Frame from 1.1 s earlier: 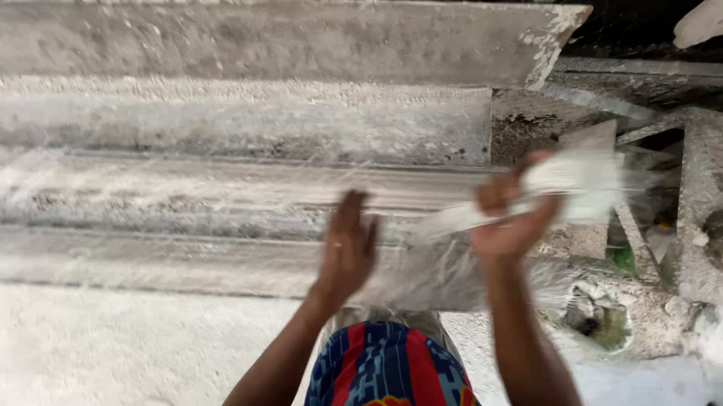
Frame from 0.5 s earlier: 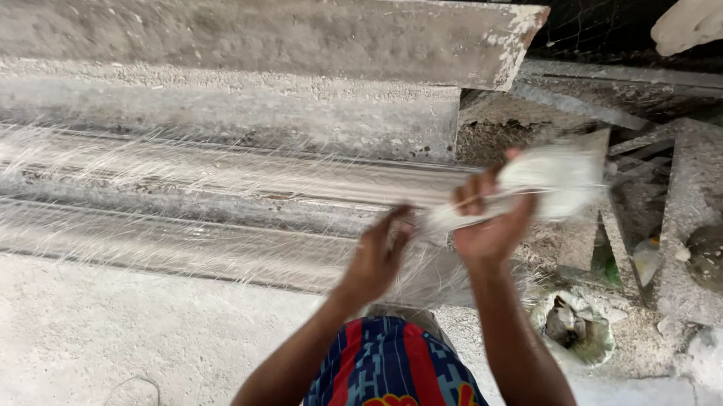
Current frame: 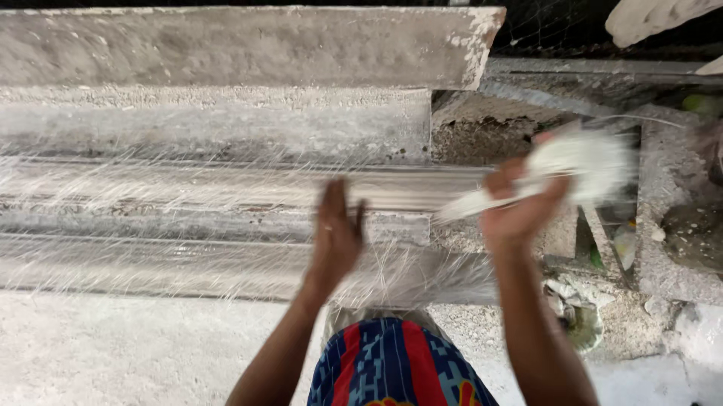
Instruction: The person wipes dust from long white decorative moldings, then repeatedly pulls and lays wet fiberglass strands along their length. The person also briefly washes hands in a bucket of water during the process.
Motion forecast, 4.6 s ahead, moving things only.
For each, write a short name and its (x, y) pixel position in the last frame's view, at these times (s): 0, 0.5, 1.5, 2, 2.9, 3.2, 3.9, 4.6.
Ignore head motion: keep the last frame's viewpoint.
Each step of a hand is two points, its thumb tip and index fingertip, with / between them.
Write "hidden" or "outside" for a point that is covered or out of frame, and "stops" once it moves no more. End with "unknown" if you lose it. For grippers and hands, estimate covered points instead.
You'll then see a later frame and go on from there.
bundle of white fiberglass strands: (554, 175) (627, 187) outside outside (693, 238) outside (699, 212) (453, 173)
left hand: (357, 207)/(345, 187) (380, 206)/(363, 180) (409, 195)/(401, 185) (456, 195)/(450, 198) (490, 201)/(481, 190) (495, 201)/(491, 205) (459, 202)/(465, 205) (365, 209)/(361, 206)
right hand: (564, 169)/(541, 137) (654, 186)/(622, 141) outside outside (720, 232)/(702, 205) outside outside/(705, 179) (466, 152)/(442, 144)

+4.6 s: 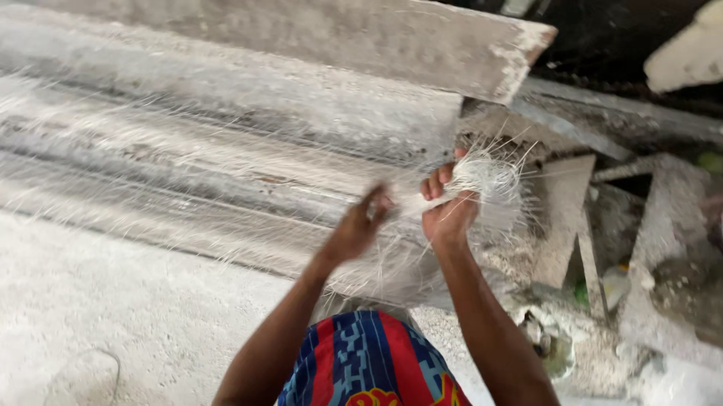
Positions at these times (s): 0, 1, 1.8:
bundle of white fiberglass strands: (474, 183) (374, 172) (166, 97)
left hand: (380, 201)/(376, 198) (176, 138)/(176, 131) (41, 101)/(40, 94)
right hand: (491, 164)/(469, 152) (399, 164)/(379, 148) (171, 68)/(158, 64)

